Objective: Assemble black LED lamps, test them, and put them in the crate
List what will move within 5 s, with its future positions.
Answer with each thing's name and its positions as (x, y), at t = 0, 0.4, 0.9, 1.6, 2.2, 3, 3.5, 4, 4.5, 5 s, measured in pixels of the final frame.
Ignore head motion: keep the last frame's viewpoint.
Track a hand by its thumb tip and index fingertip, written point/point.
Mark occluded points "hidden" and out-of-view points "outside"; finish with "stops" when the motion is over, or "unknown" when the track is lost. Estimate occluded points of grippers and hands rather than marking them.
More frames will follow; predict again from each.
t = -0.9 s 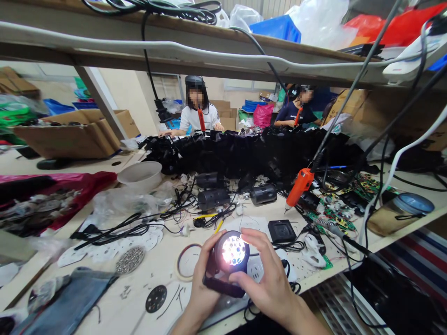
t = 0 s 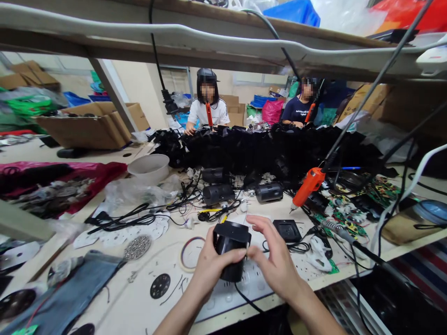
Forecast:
black LED lamp body: (230, 249) (238, 253) (240, 254) (237, 246) (238, 247) (242, 248) (246, 250) (243, 248) (244, 247) (247, 245)
black curved lamp housing cover: (233, 261) (237, 248) (240, 250) (242, 244) (241, 247) (245, 247) (248, 249) (245, 247) (246, 246) (249, 244)
left hand: (242, 248)/(228, 230) (251, 258)/(233, 233) (252, 265)/(232, 234) (226, 229)/(233, 222) (222, 228)/(248, 235) (228, 235)/(249, 238) (226, 237)/(251, 236) (225, 238)/(247, 235) (230, 239)/(247, 236) (229, 242)/(251, 239)
right hand: (246, 245)/(244, 223) (254, 227)/(245, 221) (251, 224)/(246, 227) (245, 264)/(240, 226) (243, 279)/(234, 227) (245, 274)/(237, 226) (245, 276)/(236, 231) (242, 273)/(235, 230) (242, 272)/(235, 230) (247, 270)/(239, 227)

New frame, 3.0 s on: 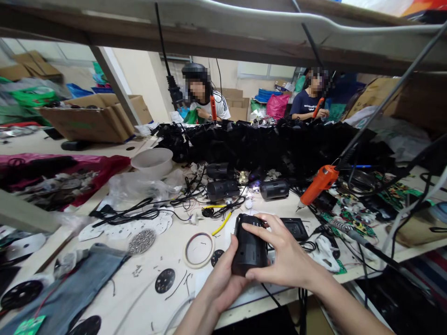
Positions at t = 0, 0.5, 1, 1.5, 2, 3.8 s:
black curved lamp housing cover: (251, 246) (254, 248) (252, 245) (252, 245) (256, 243) (261, 245)
left hand: (235, 233)/(255, 236) (232, 234)/(257, 234) (230, 235)/(253, 233) (235, 236)/(253, 234) (236, 241)/(258, 238) (262, 294)/(240, 222)
right hand: (252, 273)/(243, 224) (252, 276)/(243, 228) (248, 272)/(241, 228) (248, 271)/(242, 228) (254, 269)/(246, 225) (260, 278)/(250, 231)

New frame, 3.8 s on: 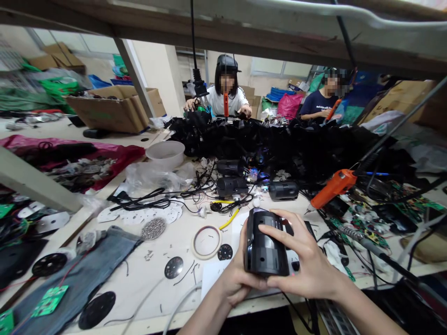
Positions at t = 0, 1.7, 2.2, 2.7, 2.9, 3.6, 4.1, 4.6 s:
black LED lamp body: (267, 245) (247, 232) (250, 226) (247, 237) (245, 235) (247, 239) stops
black curved lamp housing cover: (270, 243) hidden hidden (268, 229) (265, 226) (272, 216) stops
left hand: (269, 290)/(249, 218) (243, 234)/(246, 221) (247, 228)/(247, 227) (246, 228)/(247, 223) (245, 226)/(247, 220) (250, 232)/(247, 220) (249, 230)/(248, 228) (249, 226)/(252, 231)

